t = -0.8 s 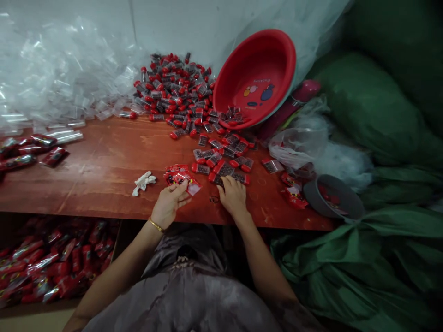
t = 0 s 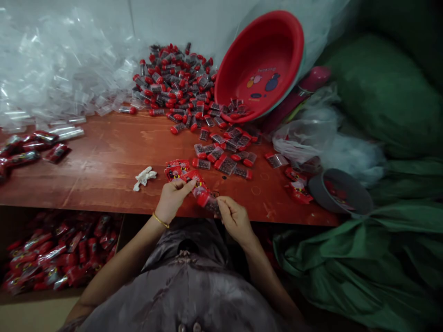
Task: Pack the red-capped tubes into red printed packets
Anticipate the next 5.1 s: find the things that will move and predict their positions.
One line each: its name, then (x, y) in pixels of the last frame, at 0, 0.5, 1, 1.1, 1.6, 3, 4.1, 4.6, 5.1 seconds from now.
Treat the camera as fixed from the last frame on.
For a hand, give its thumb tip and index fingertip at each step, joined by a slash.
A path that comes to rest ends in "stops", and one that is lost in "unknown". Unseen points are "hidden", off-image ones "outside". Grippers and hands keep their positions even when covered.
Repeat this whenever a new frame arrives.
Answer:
red printed packet: (196, 184) (198, 182) (199, 180) (199, 180) (189, 175) (83, 166) stops
red-capped tube: (208, 202) (209, 198) (209, 195) (207, 194) (198, 188) hidden hidden hidden hidden
left hand: (197, 181)/(192, 190) (205, 188)/(200, 186) (206, 186)/(204, 192) (206, 189)/(205, 192) (201, 181)/(199, 186) (179, 178)/(181, 175) unknown
right hand: (219, 201)/(213, 205) (219, 196)/(211, 201) (218, 194)/(210, 196) (216, 195)/(209, 195) (207, 192)/(201, 192) (204, 180)/(205, 171) (184, 175)/(184, 165) (191, 180)/(188, 190) (207, 179)/(210, 177)

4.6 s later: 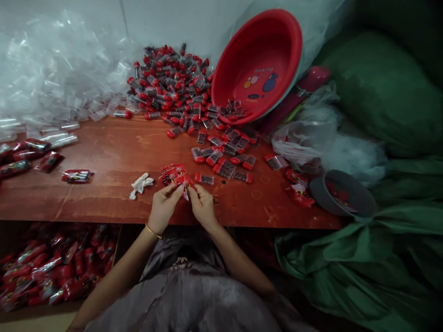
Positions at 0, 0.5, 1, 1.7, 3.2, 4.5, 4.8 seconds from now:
red-capped tube: (204, 179) (205, 183) (203, 201) (200, 194) (197, 191) (196, 188) (200, 189)
left hand: (187, 187)/(186, 187) (179, 177)/(176, 182) (187, 184)/(184, 188) (190, 186)/(189, 190) (193, 185)/(197, 187) (187, 184)/(191, 198) (199, 190)/(199, 198)
right hand: (189, 187)/(187, 197) (206, 185)/(209, 182) (204, 203)/(204, 201) (202, 195)/(202, 194) (193, 192)/(193, 193) (199, 196)/(195, 198) (199, 196)/(196, 197)

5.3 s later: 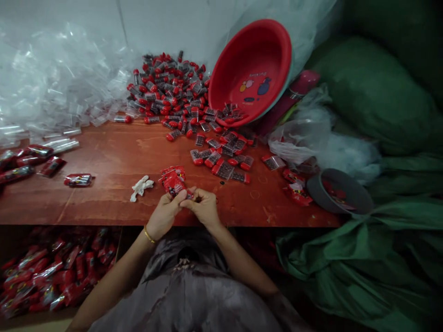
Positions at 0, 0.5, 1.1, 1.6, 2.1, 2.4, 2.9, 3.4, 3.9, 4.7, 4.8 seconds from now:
red printed packet: (176, 188) (46, 194) stops
red printed packet: hidden (174, 182) (171, 180) (183, 184) (184, 186) (183, 182) (191, 185) (192, 182) (182, 176) (186, 180) (187, 178)
red-capped tube: hidden (213, 180) (216, 180) (216, 180) (216, 180) (217, 179) (205, 205) (202, 196) (191, 189) (195, 192) (195, 192)
left hand: (188, 190)/(192, 191) (116, 176)/(118, 172) (158, 188)/(154, 177) (184, 186)/(183, 192) (187, 183)/(183, 187) (183, 177)/(183, 181) (192, 186)/(189, 192) (197, 192)/(193, 189) (192, 181)/(194, 185) (199, 185)/(197, 193) (196, 184)/(198, 194)
right hand: (180, 197)/(192, 204) (204, 186)/(207, 176) (174, 186)/(169, 181) (188, 187)/(184, 189) (205, 184)/(199, 181) (220, 186)/(217, 180) (210, 203)/(204, 205) (207, 195)/(201, 195) (197, 190)/(193, 190) (201, 195)/(195, 193) (201, 194)/(194, 194)

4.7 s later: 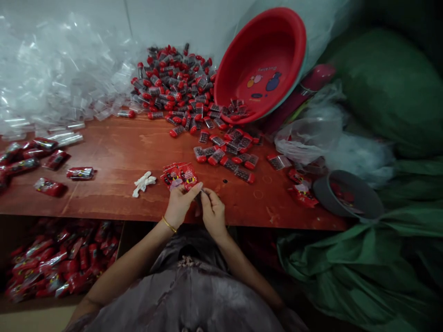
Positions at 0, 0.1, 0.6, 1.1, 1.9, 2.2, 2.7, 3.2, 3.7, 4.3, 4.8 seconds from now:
red printed packet: (188, 177) (189, 176) (187, 177) (183, 179) (84, 178) stops
red printed packet: hidden hidden hidden hidden (177, 176) (177, 176) (173, 175) (180, 173) (184, 179) (180, 179) (189, 188)
red-capped tube: hidden hidden hidden hidden hidden (210, 180) (210, 180) (210, 180) (210, 180) (209, 184) (203, 203)
left hand: (201, 183)/(199, 191) (199, 182)/(200, 192) (199, 184)/(200, 190) (196, 185)/(195, 189) (169, 177)/(167, 169) (176, 182)/(179, 181) (171, 183)/(167, 170) (180, 178)/(181, 181) (186, 183)/(185, 184) (179, 176)/(177, 181) (187, 183)/(189, 185)
right hand: (203, 193)/(197, 191) (203, 192)/(197, 192) (201, 189)/(196, 193) (194, 193)/(195, 193) (197, 184)/(197, 176) (187, 185)/(186, 178) (178, 183)/(173, 179) (186, 179)/(184, 172) (191, 183)/(188, 192) (206, 186)/(209, 184) (207, 200)/(206, 201)

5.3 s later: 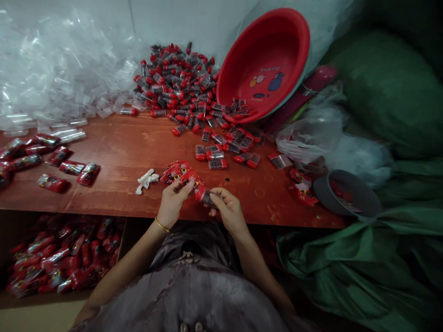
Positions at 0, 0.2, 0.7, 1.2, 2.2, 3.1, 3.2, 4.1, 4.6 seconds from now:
red printed packet: (194, 182) (187, 179) (188, 181) (190, 183) (188, 179) (185, 176) (185, 176) (185, 174) (178, 176)
red-capped tube: (206, 196) (204, 195) (206, 197) (202, 194) (207, 190) (198, 189) (199, 190) (199, 185) (192, 183)
left hand: (194, 182)/(193, 182) (194, 181)/(192, 181) (190, 178)/(186, 181) (191, 177)/(186, 181) (199, 187)/(191, 184) (196, 180)/(195, 182) (199, 181)/(198, 184) (198, 179)/(197, 183) (183, 181)/(184, 184)
right hand: (210, 194)/(208, 195) (210, 193)/(206, 195) (212, 197)/(206, 190) (214, 203)/(204, 193) (203, 193)/(203, 192) (197, 193)/(196, 196) (198, 194)/(196, 197) (197, 192)/(195, 187) (188, 183)/(193, 179)

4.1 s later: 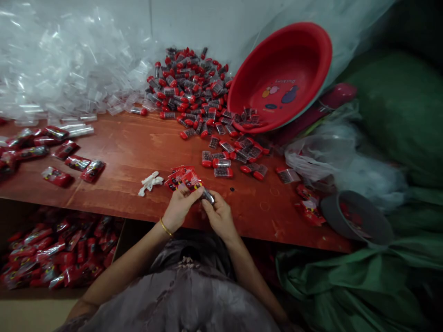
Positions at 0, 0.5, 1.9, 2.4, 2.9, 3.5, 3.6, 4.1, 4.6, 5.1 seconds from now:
red printed packet: (192, 181) (183, 182) (100, 170) stops
red printed packet: hidden hidden (185, 178) (189, 184) (186, 185) (191, 194) (192, 193) (187, 184) (202, 181) (197, 175)
red-capped tube: hidden hidden (217, 188) (217, 188) (210, 188) (205, 208) (205, 206) (202, 199) (212, 196) (207, 190)
left hand: (206, 189)/(203, 192) (189, 189)/(190, 191) (184, 183)/(182, 174) (193, 185)/(188, 185) (185, 180)/(183, 185) (194, 190)/(191, 193) (196, 193)/(193, 193) (200, 192)/(199, 194) (211, 187)/(208, 192) (204, 182)/(205, 191)
right hand: (202, 200)/(200, 195) (193, 189)/(198, 186) (192, 181)/(189, 189) (201, 187)/(198, 197) (208, 191)/(210, 190) (208, 206)/(206, 203) (208, 207)/(205, 202) (206, 202)/(204, 200) (213, 197)/(213, 194) (209, 194)/(208, 195)

